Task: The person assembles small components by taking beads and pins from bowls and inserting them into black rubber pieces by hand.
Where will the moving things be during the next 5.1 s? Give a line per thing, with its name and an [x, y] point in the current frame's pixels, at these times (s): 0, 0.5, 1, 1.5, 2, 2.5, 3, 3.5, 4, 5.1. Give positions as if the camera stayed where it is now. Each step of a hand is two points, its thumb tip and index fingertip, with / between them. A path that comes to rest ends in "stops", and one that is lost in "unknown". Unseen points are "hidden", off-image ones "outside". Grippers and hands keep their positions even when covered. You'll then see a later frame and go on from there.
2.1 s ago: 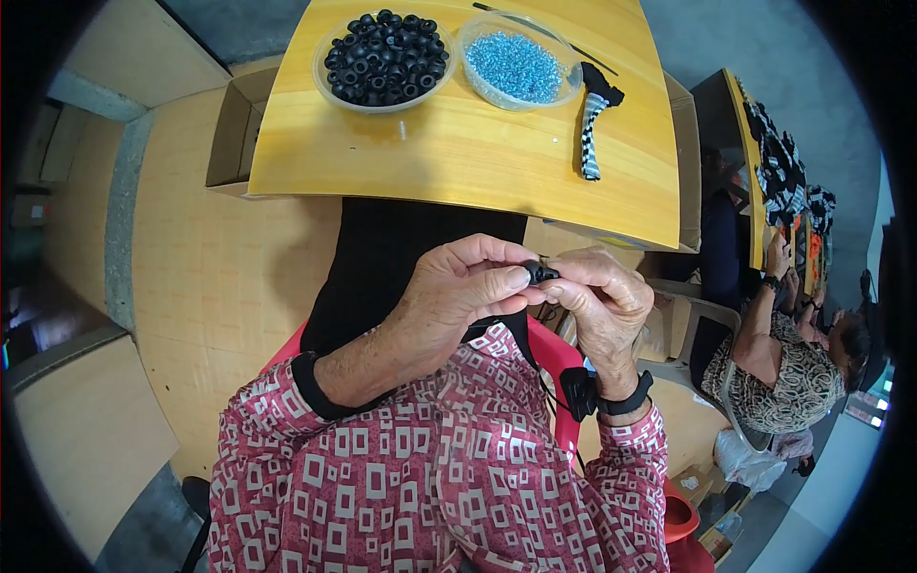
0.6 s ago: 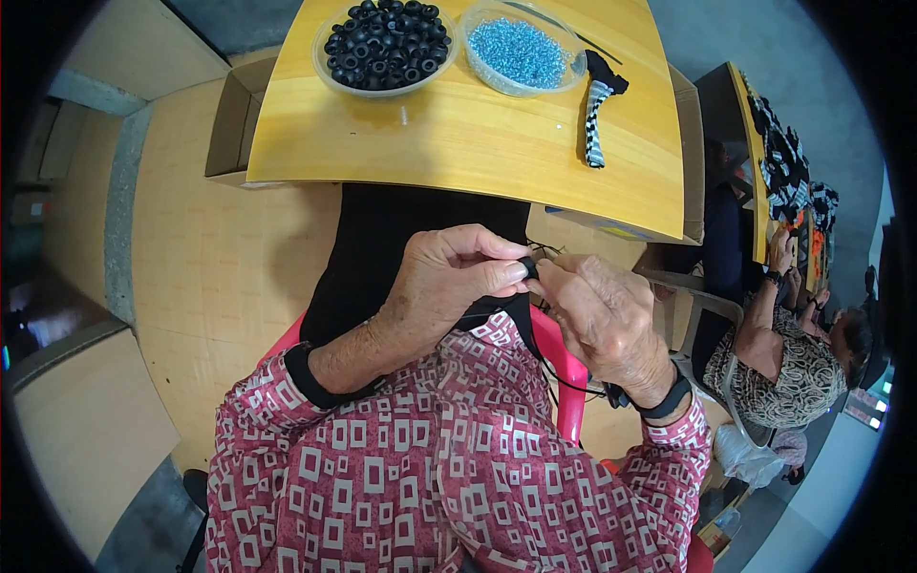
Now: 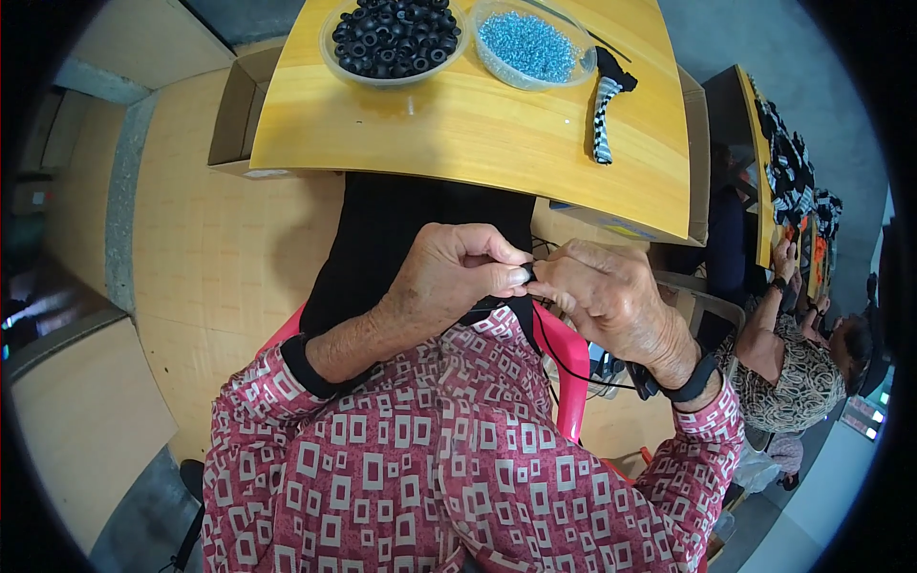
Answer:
small black rubber piece: [527, 271] [522, 284] [521, 300] [508, 321] [503, 326] [505, 302] [504, 306] [525, 300] [525, 293] [528, 289]
left hand: [518, 274]/[522, 266] [513, 289]/[515, 282] [510, 306]/[516, 276] [499, 314]/[509, 259] [501, 317]/[507, 260] [498, 304]/[498, 249] [498, 297]/[499, 230] [516, 298]/[529, 214] [509, 291]/[520, 231] [515, 282]/[522, 229]
right hand: [556, 290]/[550, 274] [543, 302]/[547, 286] [529, 324]/[533, 297] [514, 347]/[513, 316] [509, 340]/[514, 315] [509, 323]/[503, 289] [505, 326]/[505, 292] [515, 326]/[521, 281] [518, 312]/[533, 279] [515, 319]/[529, 269]

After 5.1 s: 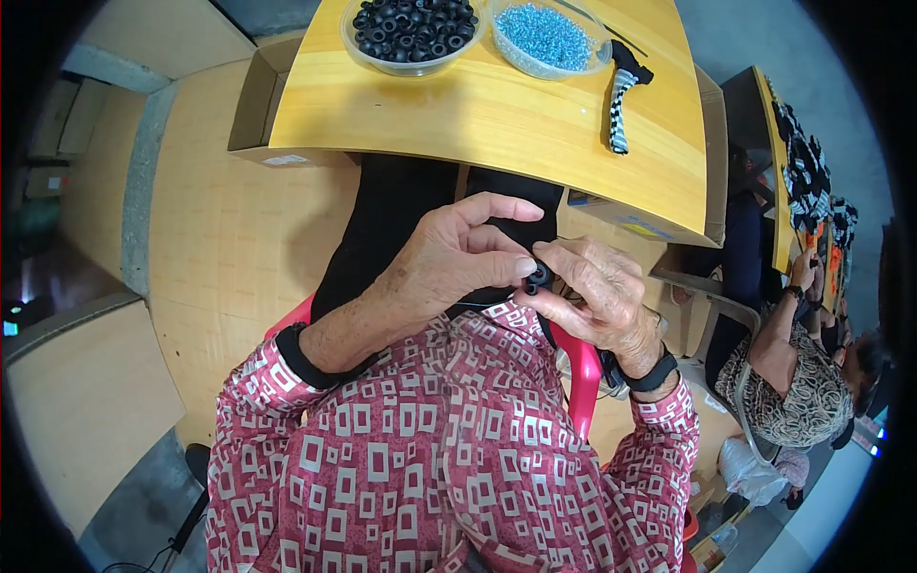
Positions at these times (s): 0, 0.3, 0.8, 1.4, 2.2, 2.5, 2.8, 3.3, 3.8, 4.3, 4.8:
small black rubber piece: [539, 275] [533, 262] [554, 268] [580, 294] [592, 289] [591, 288] [583, 285] [585, 282] [583, 283] [575, 280] [572, 285]
left hand: [525, 267]/[535, 215] [522, 255]/[538, 233] [540, 273]/[553, 248] [563, 294]/[577, 271] [573, 292]/[590, 268] [571, 288]/[588, 261] [564, 285]/[580, 259] [566, 280]/[580, 261] [562, 278]/[578, 257] [552, 272]/[570, 252] [550, 278]/[567, 260]
right hand: [524, 305]/[539, 254] [524, 293]/[548, 261] [555, 294]/[577, 282] [598, 319]/[614, 303] [611, 309]/[627, 295] [614, 318]/[628, 304] [603, 319]/[613, 309] [610, 305]/[616, 289] [607, 307]/[618, 293] [596, 311]/[609, 301] [592, 315]/[603, 302]

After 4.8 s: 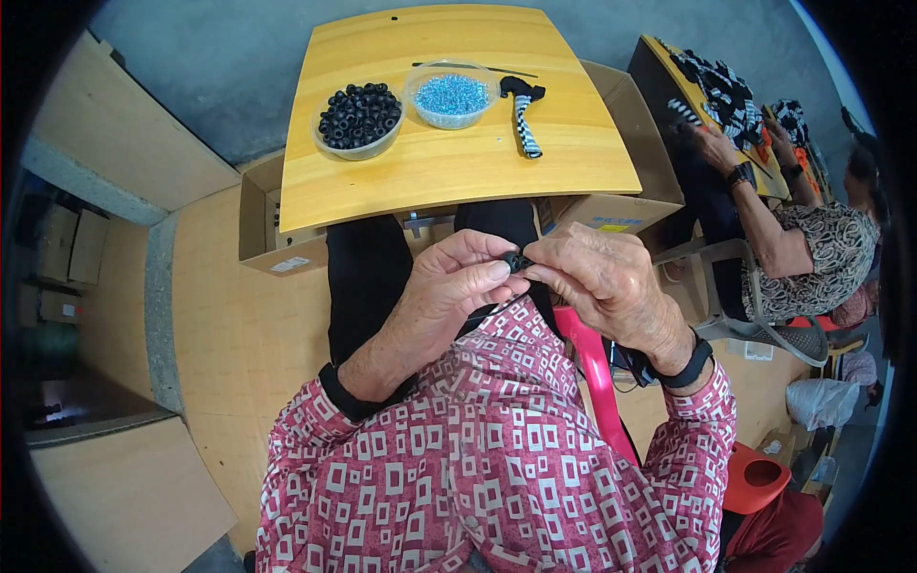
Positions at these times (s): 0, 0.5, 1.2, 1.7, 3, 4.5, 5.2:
small black rubber piece: [514, 261] [508, 264] [513, 278] [515, 293] [507, 310] [511, 308] [514, 312]
left hand: [497, 265]/[507, 247] [498, 269]/[506, 253] [503, 282]/[512, 270] [506, 302]/[513, 286] [505, 308]/[495, 249] [507, 310]/[500, 254] [510, 307]/[503, 260]
right hand: [540, 278]/[539, 258] [542, 292]/[540, 280] [532, 295]/[532, 278] [528, 309]/[532, 297] [509, 321]/[507, 292] [510, 325]/[521, 306] [512, 322]/[528, 312]

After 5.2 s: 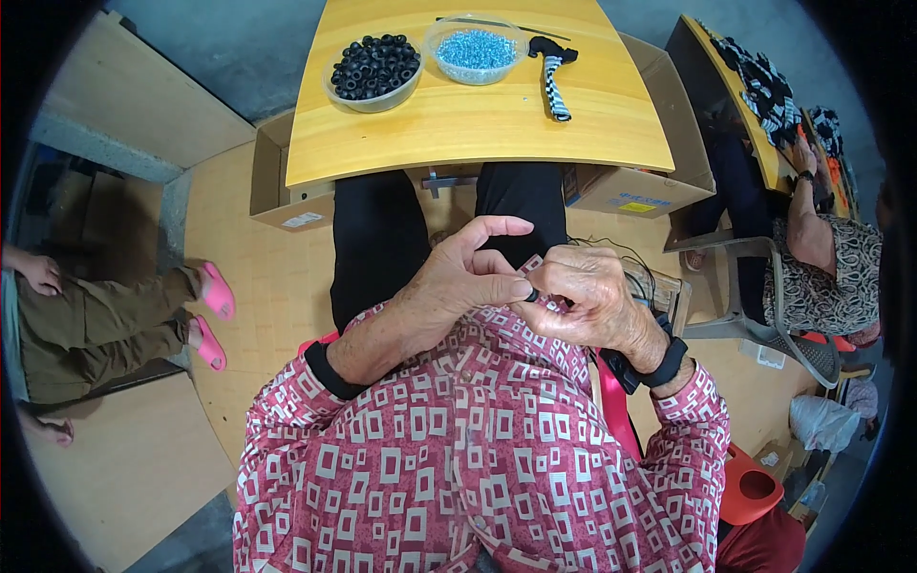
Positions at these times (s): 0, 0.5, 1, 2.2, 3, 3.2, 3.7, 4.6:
small black rubber piece: [532, 294] [527, 264] [534, 256] [525, 250] [512, 253] [520, 289] [515, 252] [515, 255]
left hand: [528, 288]/[524, 233] [521, 261]/[521, 221] [527, 274]/[539, 234] [518, 267]/[523, 233] [507, 260]/[509, 222] [514, 286]/[519, 216] [501, 255]/[511, 211] [508, 273]/[515, 232]
right hand: [528, 303]/[547, 295] [528, 285]/[538, 255] [544, 273]/[553, 253] [546, 261]/[551, 255] [537, 270]/[535, 259] [532, 295]/[520, 269] [529, 275]/[532, 251] [530, 264]/[535, 261]

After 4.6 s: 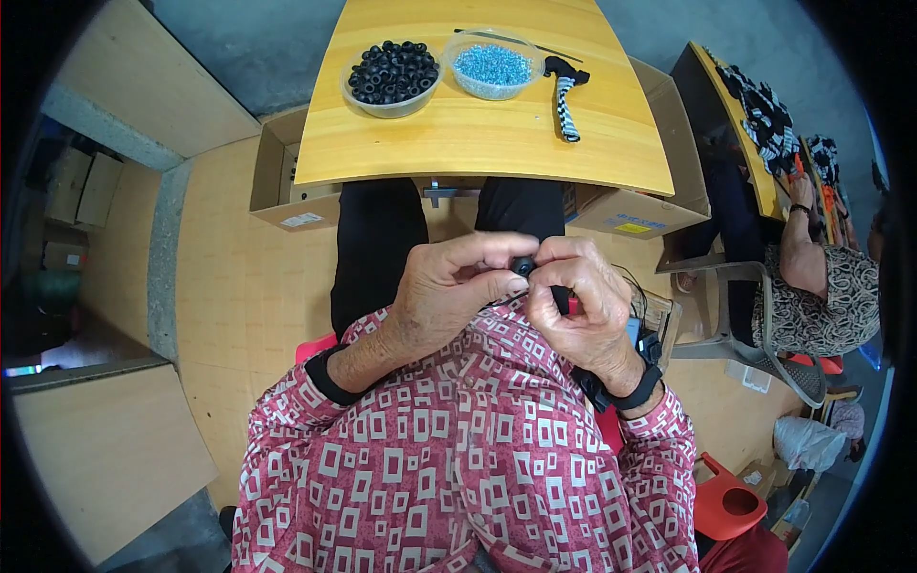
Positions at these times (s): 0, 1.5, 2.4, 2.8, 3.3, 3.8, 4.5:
left hand: [515, 283]/[523, 245] [517, 263]/[514, 227] [516, 266]/[523, 243] [518, 283]/[527, 258] [513, 278]/[524, 257] [523, 261]/[526, 227] [523, 248]/[522, 196]
right hand: [536, 276]/[543, 273] [535, 286]/[533, 249] [541, 272]/[546, 256] [543, 281]/[546, 277] [545, 279]/[545, 275] [539, 291]/[538, 252] [532, 275]/[539, 236]

